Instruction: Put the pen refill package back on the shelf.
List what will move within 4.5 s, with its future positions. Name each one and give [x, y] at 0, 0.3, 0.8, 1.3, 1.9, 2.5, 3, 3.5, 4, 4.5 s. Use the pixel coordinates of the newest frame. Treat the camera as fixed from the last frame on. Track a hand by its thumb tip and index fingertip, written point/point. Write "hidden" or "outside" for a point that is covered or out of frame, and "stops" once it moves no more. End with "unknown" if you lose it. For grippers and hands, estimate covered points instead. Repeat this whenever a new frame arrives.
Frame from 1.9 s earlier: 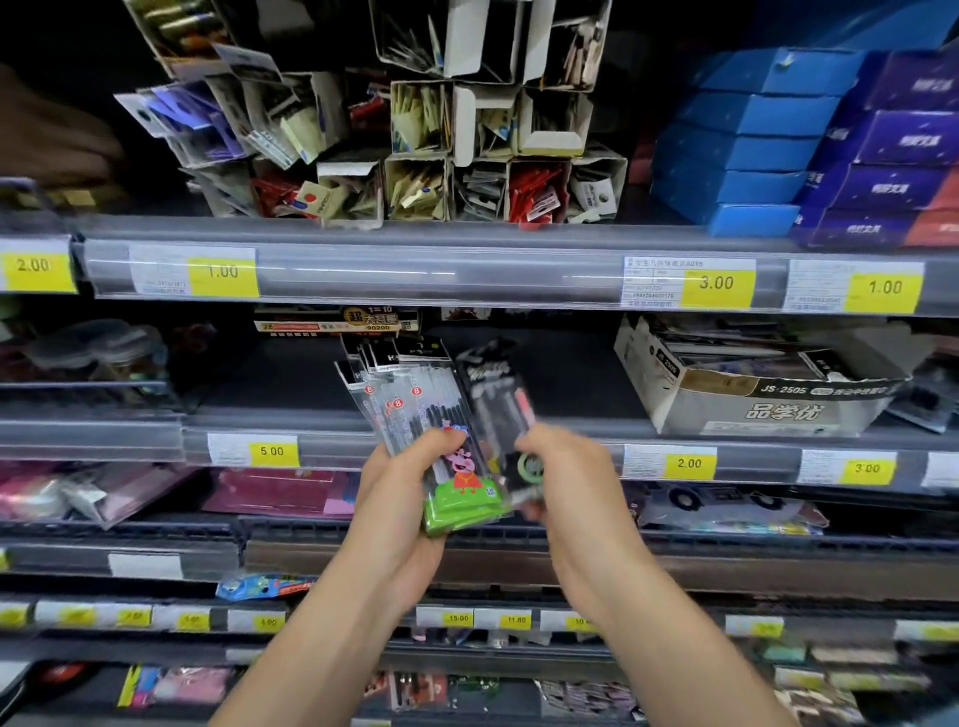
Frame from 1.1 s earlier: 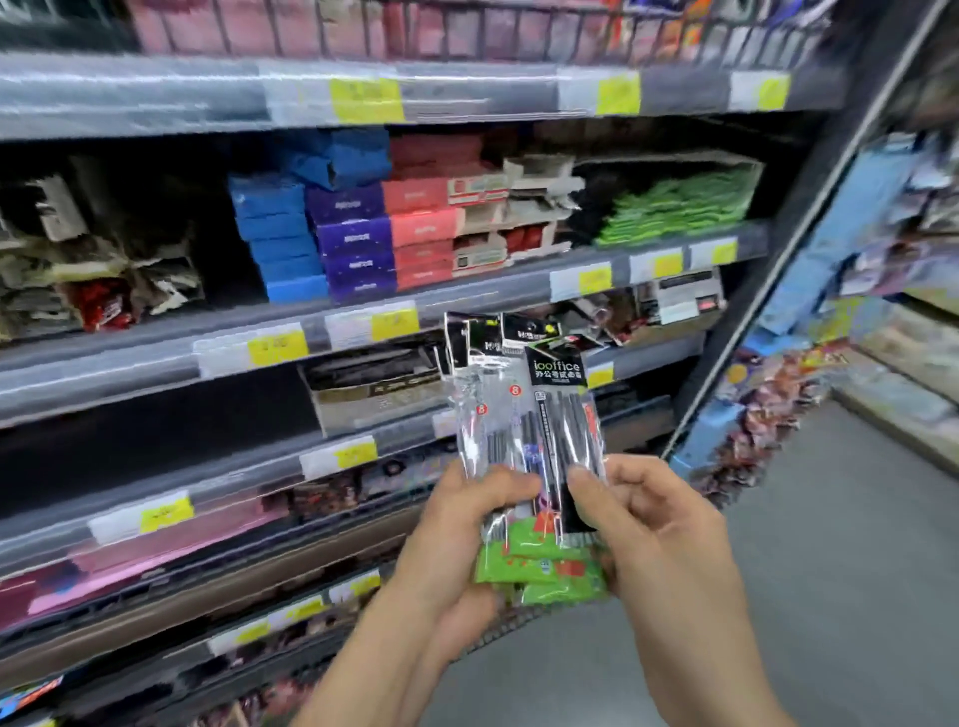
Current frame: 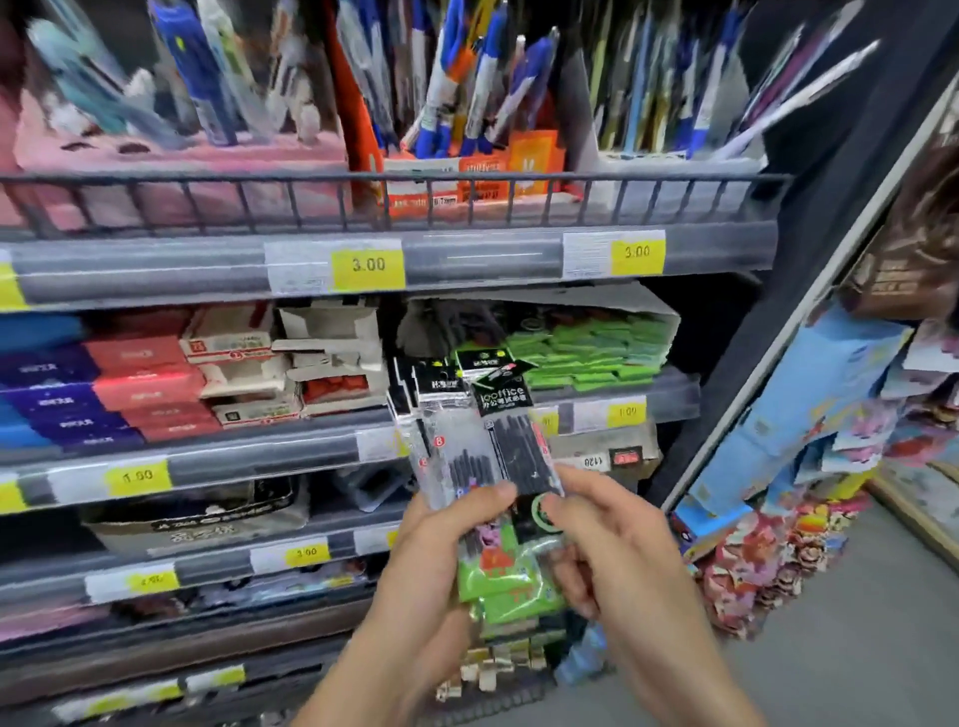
bunch of pen refill packages: [462, 487] [466, 480] [444, 493] [433, 497] [440, 489] [444, 473] [468, 468] [461, 467] [489, 458] [499, 465]
black pen refill package: [518, 450] [515, 368] [492, 333] [492, 333] hidden hidden hidden hidden hidden hidden
Peppa Pig pen refill package: hidden [473, 479] [446, 484] [435, 489] [439, 476] [443, 458] [512, 468] [535, 459] [566, 454] [639, 381]
left hand: [538, 512]/[512, 471] [517, 472]/[510, 461] [501, 487]/[483, 475] [488, 496]/[475, 478] [498, 472]/[488, 458] [471, 441]/[494, 448] [518, 466]/[531, 452] [518, 472]/[515, 451] [546, 454]/[527, 442] [551, 457]/[542, 445]
right hand: [540, 489]/[536, 464] [525, 398]/[522, 393] [492, 361]/[489, 369] [479, 351]/[480, 356] [486, 340]/[482, 339] [525, 384]/[511, 371] [543, 480]/[536, 455] [557, 500]/[560, 460] [586, 495]/[582, 475] [656, 400]/[658, 399]

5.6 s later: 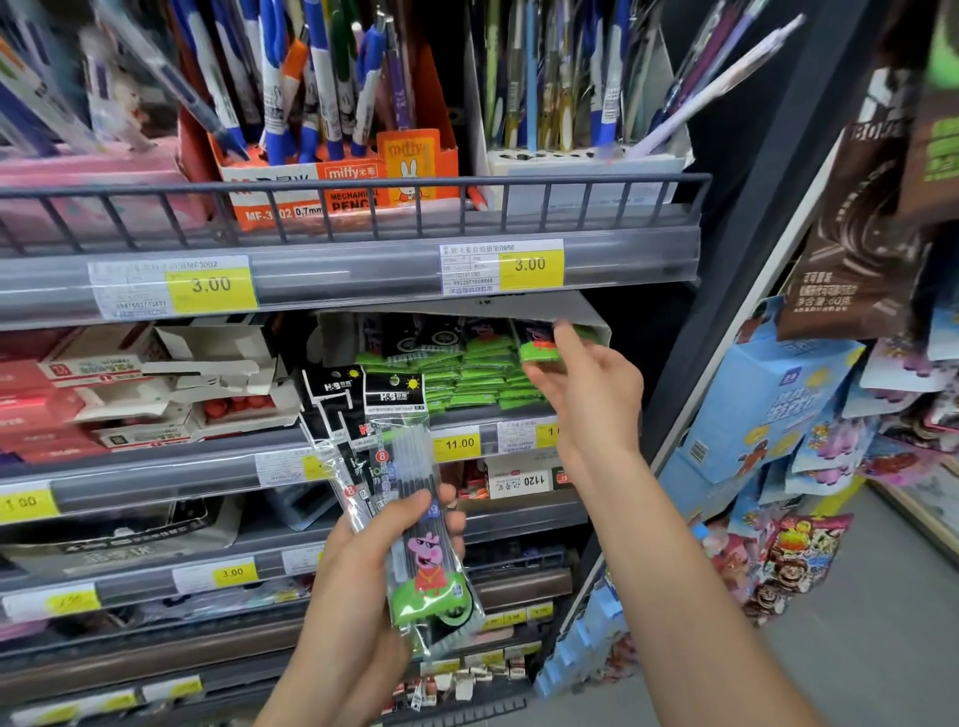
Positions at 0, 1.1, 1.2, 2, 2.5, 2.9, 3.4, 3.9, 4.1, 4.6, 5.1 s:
bunch of pen refill packages: [382, 502] [384, 506] [383, 510] [394, 508] [371, 517] [372, 522] [371, 508] [352, 513] [351, 516] [376, 516] [371, 522]
Peppa Pig pen refill package: [412, 499] [418, 499] [417, 500] [424, 493] [441, 509] [429, 495] [457, 401] [450, 368] [476, 366] [526, 355] [506, 351]
black pen refill package: hidden hidden hidden hidden hidden [395, 553] [393, 532] [372, 531] [373, 534] [397, 535] [392, 542]
left hand: [432, 504]/[453, 485] [441, 503]/[452, 485] [439, 501]/[451, 483] [404, 478]/[455, 473] [413, 490]/[420, 470] [440, 513]/[428, 480] [410, 479]/[428, 476] [380, 478]/[404, 478] [381, 479]/[409, 483] [408, 481]/[434, 487] [401, 483]/[428, 492]
right hand: [559, 323]/[565, 340] [560, 336]/[555, 355] [561, 335]/[559, 354] [517, 394]/[500, 395] [460, 510]/[445, 455] [462, 495]/[441, 489] [502, 427]/[497, 458] [485, 385]/[497, 396] [522, 382]/[544, 398] [550, 360]/[552, 379] [512, 378]/[542, 333]

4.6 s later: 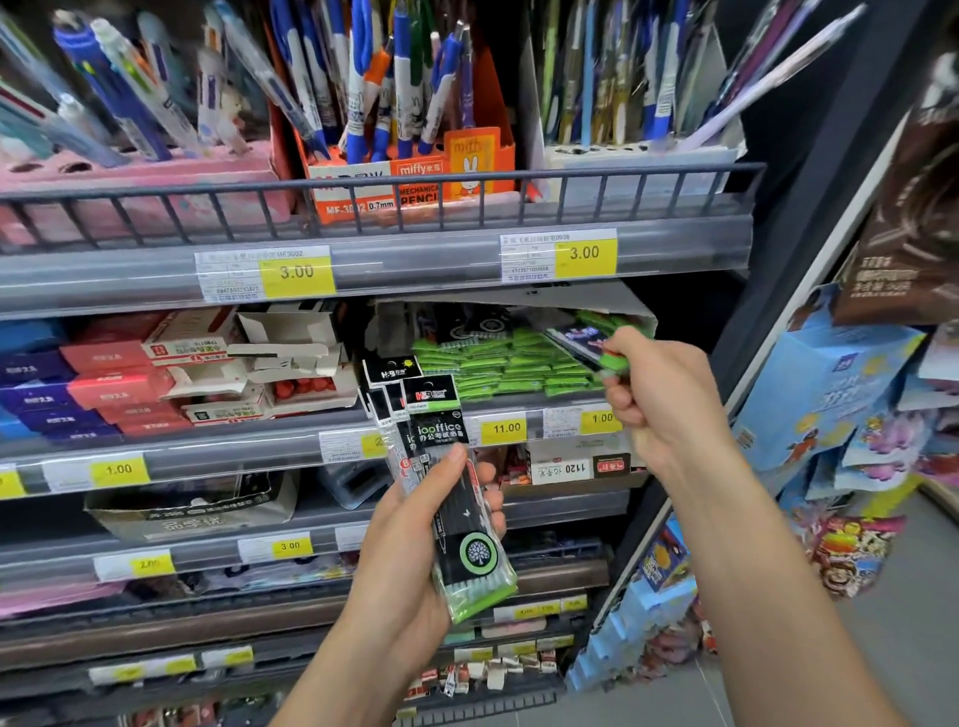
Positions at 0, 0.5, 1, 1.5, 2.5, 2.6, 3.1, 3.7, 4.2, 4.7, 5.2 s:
bunch of pen refill packages: [437, 487] [433, 492] [436, 488] [438, 476] [401, 493] [401, 491] [396, 482] [418, 479] [413, 475] [389, 456] [387, 453]
Peppa Pig pen refill package: [577, 342] [558, 338] hidden hidden hidden hidden hidden hidden hidden hidden hidden
black pen refill package: [457, 505] [452, 511] [455, 507] [462, 488] [478, 396] [466, 372] [495, 342] hidden hidden hidden hidden
Peppa Pig pen refill package: hidden hidden hidden hidden [416, 497] [416, 497] [410, 488] [428, 486] [425, 483] [443, 471] [417, 372]
left hand: [470, 454]/[489, 465] [463, 456]/[483, 468] [456, 448]/[492, 469] [444, 469]/[475, 462] [426, 464]/[441, 459] [425, 464]/[442, 460] [420, 450]/[439, 444] [437, 445]/[460, 447] [401, 461]/[451, 456] [399, 448]/[443, 451] [391, 457]/[426, 442]
right hand: [600, 347]/[603, 364] [563, 363]/[592, 321] [545, 328]/[556, 356] [527, 376]/[513, 383] [495, 403]/[494, 421] [490, 378]/[485, 399] [511, 345]/[522, 351] [493, 347]/[487, 327] [483, 345]/[494, 305] [461, 513]/[468, 444] [447, 390]/[426, 403]

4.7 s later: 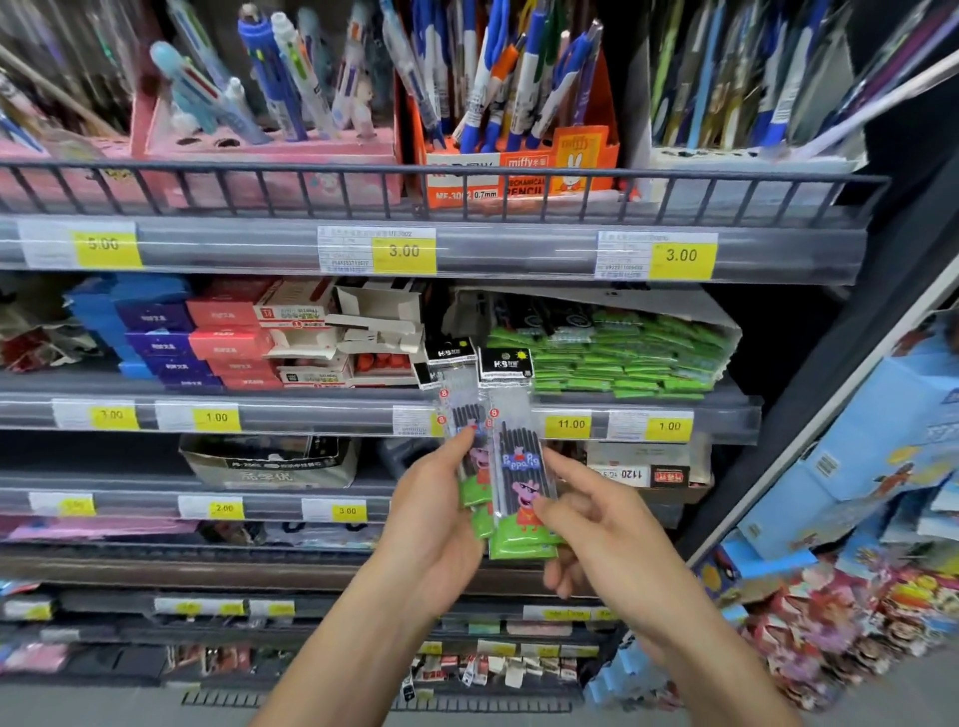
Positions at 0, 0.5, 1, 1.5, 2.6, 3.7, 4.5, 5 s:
bunch of pen refill packages: [465, 435] [463, 431] [466, 386] [473, 409] [515, 432] [527, 330] [527, 326] hidden
Peppa Pig pen refill package: [517, 454] [506, 356] [514, 339] hidden hidden hidden hidden hidden
left hand: [475, 428]/[515, 436] [467, 435]/[500, 426] [496, 375]/[513, 375] [494, 391]/[510, 398] [497, 415]/[550, 418] [507, 351]/[506, 331] [526, 337]/[518, 320] [530, 362]/[526, 309]
right hand: [531, 497]/[541, 433] [531, 377]/[511, 386] [563, 356]/[552, 378] [534, 353]/[514, 330] [607, 373]/[610, 337] [559, 338]/[549, 343] [591, 324]/[591, 314] [623, 347]/[633, 316]

